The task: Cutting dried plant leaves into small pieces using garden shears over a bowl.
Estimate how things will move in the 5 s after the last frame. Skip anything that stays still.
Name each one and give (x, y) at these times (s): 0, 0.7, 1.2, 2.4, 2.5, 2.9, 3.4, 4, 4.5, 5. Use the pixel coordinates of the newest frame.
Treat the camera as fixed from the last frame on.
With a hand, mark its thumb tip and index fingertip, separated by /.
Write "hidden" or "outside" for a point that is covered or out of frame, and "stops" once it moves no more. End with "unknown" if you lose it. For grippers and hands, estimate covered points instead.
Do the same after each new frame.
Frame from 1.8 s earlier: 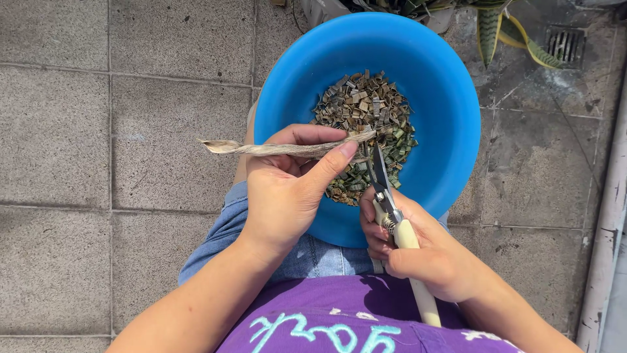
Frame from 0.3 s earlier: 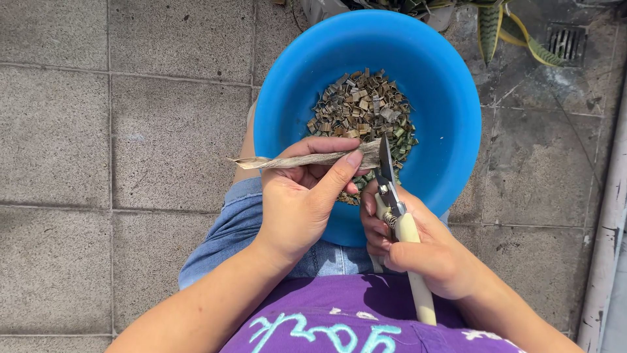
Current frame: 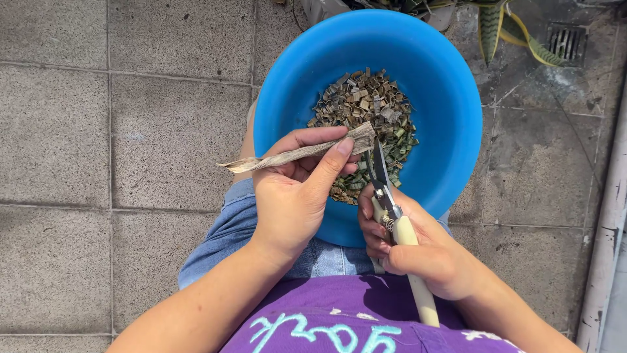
long narrow dried leaf: (299, 153) (309, 163) (309, 160) (322, 167) (319, 165) (317, 163) (316, 160) (321, 158) (333, 164) (333, 163)
left hand: (345, 147)/(344, 132) (359, 162)/(358, 151) (354, 157)/(356, 146) (359, 162)/(347, 145) (352, 160)/(347, 148) (349, 157)/(335, 141) (344, 157)/(340, 147) (350, 155)/(336, 145) (357, 165)/(346, 153) (353, 160)/(335, 142)
right hand: (388, 260)/(366, 216) (393, 253)/(372, 209) (388, 246)/(386, 216) (382, 245)/(382, 217) (386, 243)/(386, 215) (385, 260)/(376, 225) (385, 247)/(388, 221) (391, 261)/(375, 222) (387, 247)/(385, 217) (389, 257)/(377, 222)

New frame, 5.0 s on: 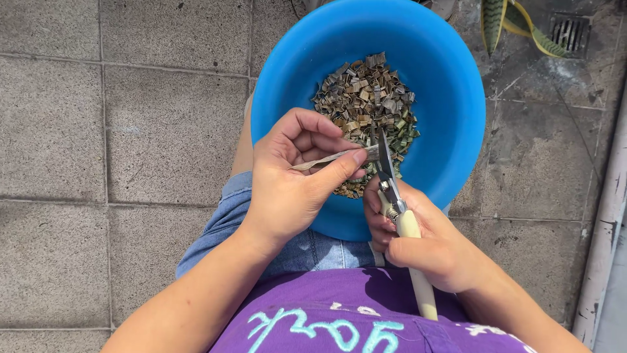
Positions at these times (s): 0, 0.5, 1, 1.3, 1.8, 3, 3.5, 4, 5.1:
long narrow dried leaf: (334, 157) (333, 150) (337, 137) (349, 155) (352, 155) (349, 131) (354, 141) (370, 149) (368, 152)
left hand: (355, 154)/(337, 136) (349, 148)/(334, 129) (341, 140)/(342, 125) (360, 157)/(354, 142) (359, 159)/(350, 146) (342, 139)/(341, 126) (344, 146)/(349, 130) (363, 156)/(347, 146) (355, 155)/(328, 141)
right hand: (391, 253)/(378, 217) (389, 259)/(377, 222) (390, 257)/(380, 222) (384, 246)/(385, 216) (384, 250)/(383, 219) (387, 260)/(379, 226) (392, 246)/(392, 217) (392, 254)/(376, 212) (391, 257)/(377, 220)

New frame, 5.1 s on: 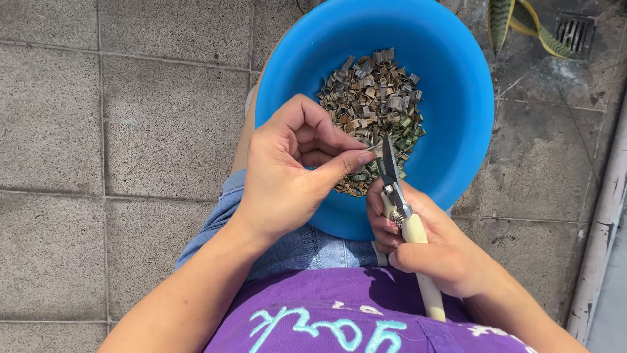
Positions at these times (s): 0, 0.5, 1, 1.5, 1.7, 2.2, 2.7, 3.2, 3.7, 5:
garden shears with cream handles: (403, 212) (406, 215) (407, 217) (408, 218) (410, 217) (411, 212) (452, 188) (517, 148) (496, 139) (533, 120)
long narrow dried leaf: (374, 149) (369, 142) (378, 154) (374, 146) (376, 145) (387, 157) hidden hidden hidden hidden
pile of leaf clippings: (372, 113) (372, 113) (372, 113) (372, 113) (372, 113) (372, 113) (375, 133) (383, 159) (367, 170) (355, 194)
left hand: (360, 153)/(333, 137) (354, 146)/(333, 127) (366, 157)/(340, 141) (357, 149)/(332, 131) (346, 149)/(336, 149) (359, 172)/(370, 163) (330, 157)/(357, 127) (378, 207)/(404, 158) (376, 169)/(389, 156) (417, 179)/(431, 168)
right hand: (395, 257)/(381, 219) (399, 259)/(386, 223) (400, 261)/(388, 225) (403, 262)/(392, 228) (407, 264)/(386, 221) (405, 257)/(391, 220) (443, 235)/(411, 197) (510, 191)/(472, 143) (479, 178)/(456, 129) (532, 170)/(470, 119)

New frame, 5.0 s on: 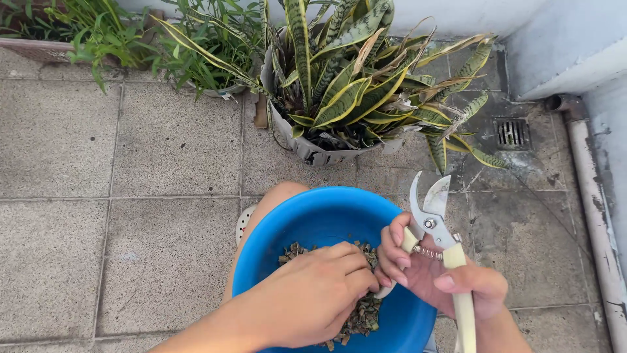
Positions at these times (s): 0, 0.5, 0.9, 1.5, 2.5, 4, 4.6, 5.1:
garden shears with cream handles: (439, 240) (491, 168) (490, 171) (399, 109) (463, 200) (389, 349) (385, 345) (387, 352)
short wide dried leaf: hidden hidden (387, 82) (388, 66) (332, 122) (332, 303) (329, 299) (326, 295)
left hand: (359, 303)/(370, 291) (386, 121)/(390, 100) (387, 91)/(378, 87) (391, 73)/(381, 70) (339, 121)/(340, 120) (326, 296)/(326, 292) (326, 292)/(322, 290) (317, 290)/(312, 289)
right hand: (445, 285)/(398, 239) (513, 179)/(451, 156) (490, 174)/(450, 163) (396, 126)/(420, 111) (456, 225)/(456, 197) outside outside outside

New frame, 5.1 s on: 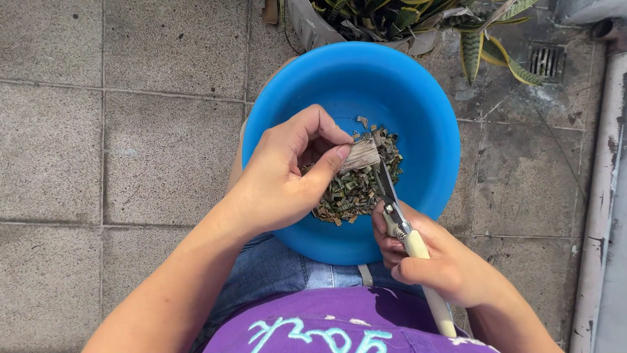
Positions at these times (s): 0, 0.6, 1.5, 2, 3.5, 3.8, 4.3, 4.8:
garden shears with cream handles: (403, 227) (407, 225) (408, 213) (402, 226) (395, 217) (399, 216) (392, 219) (395, 221)
short wide dried leaf: (357, 156) (361, 174) (362, 165) (346, 161) (353, 163) (358, 168) (357, 171) (346, 155)
left hand: (348, 150)/(342, 150) (359, 169)/(348, 167) (366, 169)/(359, 152) (328, 166)/(331, 152) (342, 164)/(347, 154) (349, 170)/(354, 158) (351, 169)/(354, 158) (342, 156)/(338, 145)
right hand: (399, 272)/(390, 240) (398, 262)/(389, 237) (397, 252)/(389, 222) (398, 270)/(384, 235) (387, 265)/(372, 226) (385, 252)/(377, 223) (382, 267)/(367, 227) (385, 259)/(373, 226)

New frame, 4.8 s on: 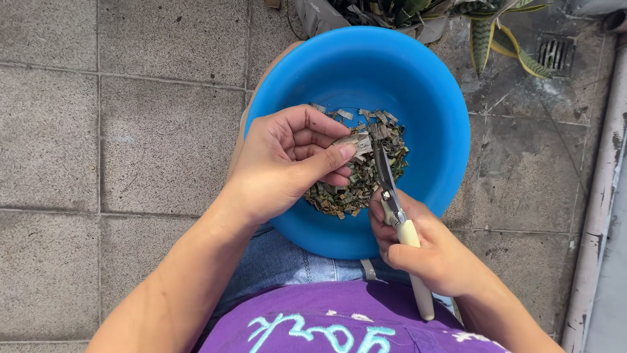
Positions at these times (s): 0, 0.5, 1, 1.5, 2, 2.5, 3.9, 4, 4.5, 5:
short wide dried leaf: (354, 146) (363, 163) (355, 161) (362, 161) (355, 152) (361, 161) (368, 165) (366, 167) (370, 166) (362, 157)
left hand: (349, 148)/(345, 136) (368, 169)/(356, 140) (356, 160)/(342, 135) (359, 166)/(346, 155) (344, 153)/(343, 137) (355, 165)/(342, 144) (357, 165)/(331, 146) (356, 165)/(329, 145) (358, 162)/(334, 145) (349, 153)/(324, 136)
right hand: (388, 254)/(377, 220) (384, 248)/(383, 217) (385, 268)/(369, 226) (383, 247)/(377, 219) (389, 265)/(374, 225) (385, 249)/(378, 220) (387, 259)/(378, 224) (387, 255)/(381, 226) (390, 264)/(376, 225) (388, 268)/(379, 231)

